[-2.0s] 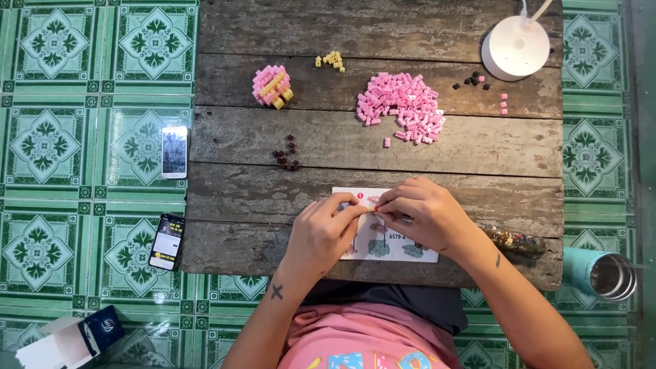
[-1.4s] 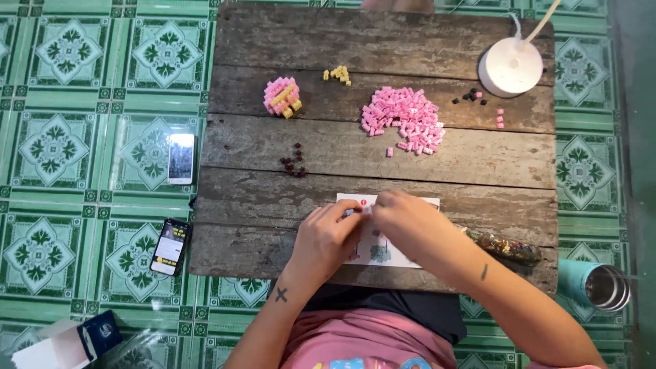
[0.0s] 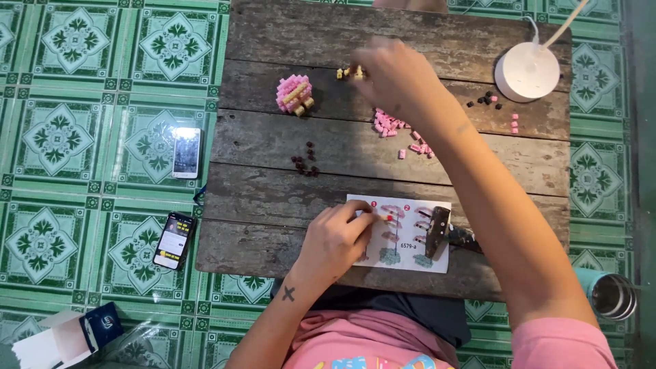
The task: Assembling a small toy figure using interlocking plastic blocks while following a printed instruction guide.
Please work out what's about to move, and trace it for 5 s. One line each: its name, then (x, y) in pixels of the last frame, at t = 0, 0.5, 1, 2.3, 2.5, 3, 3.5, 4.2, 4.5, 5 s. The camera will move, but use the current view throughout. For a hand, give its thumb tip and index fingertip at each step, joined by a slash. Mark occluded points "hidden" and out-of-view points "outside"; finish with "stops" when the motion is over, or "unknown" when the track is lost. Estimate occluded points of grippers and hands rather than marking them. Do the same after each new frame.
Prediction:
small pink cube block: (515, 124) (515, 124) (515, 124) (515, 124) (515, 124) (515, 124) (479, 132) (422, 145) (420, 147) (416, 144)
small pink cube block: (515, 131) (515, 131) (515, 131) (515, 131) (515, 131) (515, 131) (481, 136) (426, 145) (423, 147) (421, 145)
left hand: (373, 223)/(373, 219) (368, 221)/(372, 219) (371, 222)/(374, 216) (368, 219)/(374, 220) (369, 219)/(375, 220) (367, 219)/(373, 219) (376, 224)/(378, 220) (419, 150)/(417, 143) (412, 150)/(416, 141) (410, 139)/(413, 135)
right hand: (353, 79)/(357, 73) (348, 71)/(352, 68) (376, 157)/(376, 154) (395, 222)/(398, 225) (396, 223)/(397, 224) (395, 225)/(397, 225) (515, 127)/(521, 124) (425, 149)/(423, 141) (420, 156)/(422, 153) (429, 144)/(424, 135)

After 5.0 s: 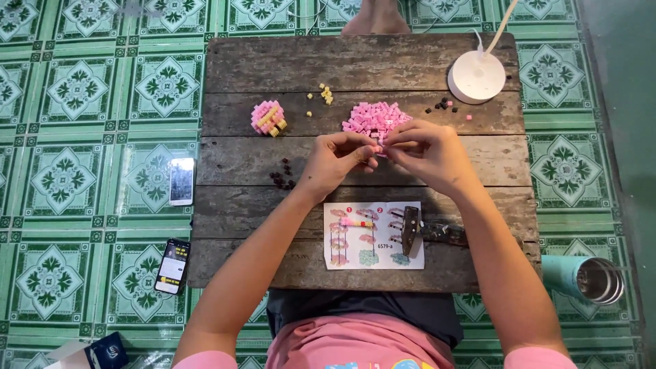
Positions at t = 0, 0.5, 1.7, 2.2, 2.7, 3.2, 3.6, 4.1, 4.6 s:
left hand: (374, 146)/(378, 143) (377, 151)/(378, 145) (375, 149)/(378, 143) (375, 149)/(378, 143) (376, 151)/(376, 143) (374, 159)/(377, 145) (355, 210)/(361, 207) (365, 245)/(367, 225) (364, 245)/(365, 225)
right hand: (391, 149)/(385, 141) (386, 155)/(386, 145) (384, 149)/(383, 149) (384, 148)/(384, 149) (382, 149)/(378, 152) (389, 153)/(384, 156) (384, 222)/(384, 222) (379, 227)/(380, 227) (380, 223)/(377, 225)

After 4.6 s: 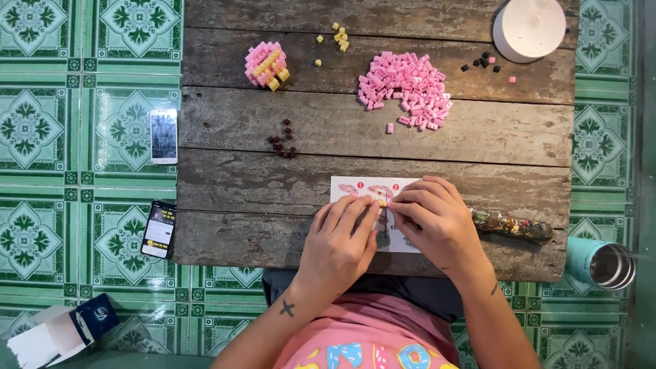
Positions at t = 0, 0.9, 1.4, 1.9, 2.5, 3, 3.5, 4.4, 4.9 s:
pink, yellow and red block strip: (380, 203) (378, 203) (380, 205) (369, 201) stops
left hand: (374, 228)/(378, 206) (374, 230)/(377, 207) (371, 231)/(376, 207) (353, 219)/(354, 193) (366, 228)/(371, 207) (368, 228)/(377, 201) (369, 226)/(376, 203) stops
right hand: (394, 204)/(391, 207) (389, 210)/(389, 209) (398, 226)/(397, 223) (432, 119)/(438, 114) (413, 194)/(409, 185) (401, 215)/(400, 211) (392, 210)/(393, 210) (392, 204)/(389, 207) (390, 205)/(388, 208)

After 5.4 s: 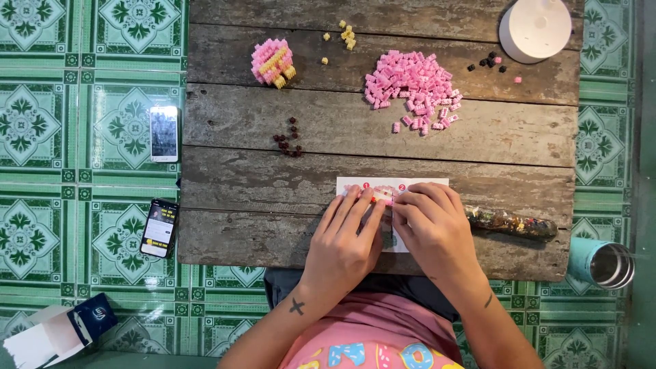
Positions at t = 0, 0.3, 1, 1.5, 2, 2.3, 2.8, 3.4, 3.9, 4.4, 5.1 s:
pink brick: (397, 127) (397, 127) (400, 159) (402, 182) (404, 205) (402, 207) (398, 210) (391, 214) (391, 215) (390, 215) hidden
pink brick: hidden (396, 193) (407, 173) stops
right hand: (397, 203)/(395, 207) (398, 204)/(396, 204) (401, 137)/(395, 136) (406, 181)/(409, 178) (407, 214)/(404, 215) (404, 216)/(404, 216) (404, 215)/(406, 217) (397, 217)/(395, 218) (396, 216)/(394, 219) (396, 217)/(395, 219) (393, 220)/(394, 223)

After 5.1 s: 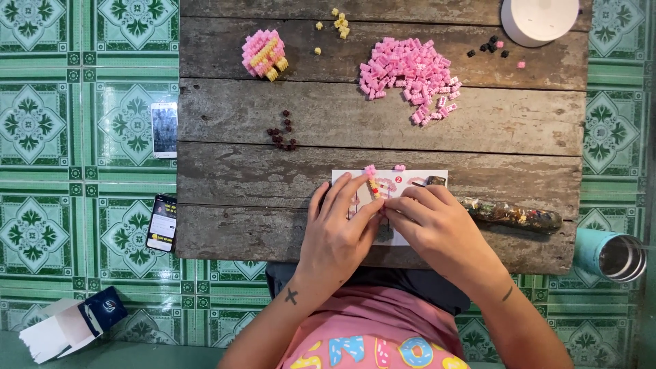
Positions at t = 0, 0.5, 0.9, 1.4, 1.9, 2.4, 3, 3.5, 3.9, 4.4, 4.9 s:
pink, yellow and red block strip: (375, 190) (370, 196) (371, 197) (382, 212) (375, 207) (374, 207) (373, 207) (372, 205) (368, 202) (372, 207) (372, 207)
pink brick: (400, 167) (398, 168) (397, 176) (399, 180) (369, 199) stops
left hand: (376, 215)/(381, 201) (370, 212)/(368, 192) (357, 207)/(352, 185) (365, 208)/(365, 207) stops
right hand: (389, 214)/(391, 216) (406, 174)/(402, 166) (402, 179)/(402, 177) (412, 186)/(410, 184) (380, 198)/(376, 201) stops

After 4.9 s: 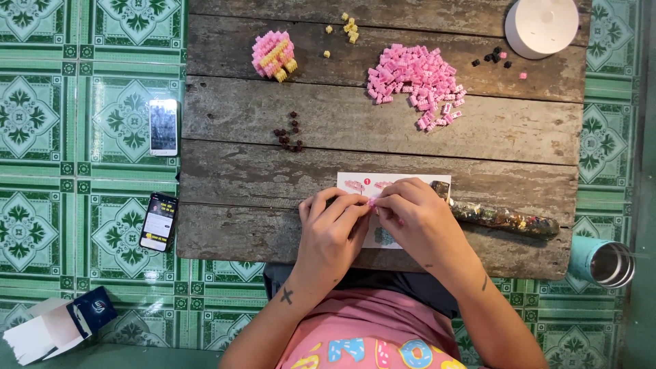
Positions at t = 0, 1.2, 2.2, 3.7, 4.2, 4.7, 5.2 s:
pink, yellow and red block strip: (375, 209) (388, 218) (381, 212) (387, 217) stops
pink brick: hidden (421, 130) (375, 204) stops
pink brick: hidden hidden (424, 120) (424, 120) (421, 121) (397, 190) (383, 201)
right hand: (384, 204)/(382, 205) (421, 131)/(425, 125) (385, 203)/(382, 204) (405, 180)/(406, 182) (427, 125)/(428, 118) (411, 198)/(409, 196) (389, 203)/(389, 206)

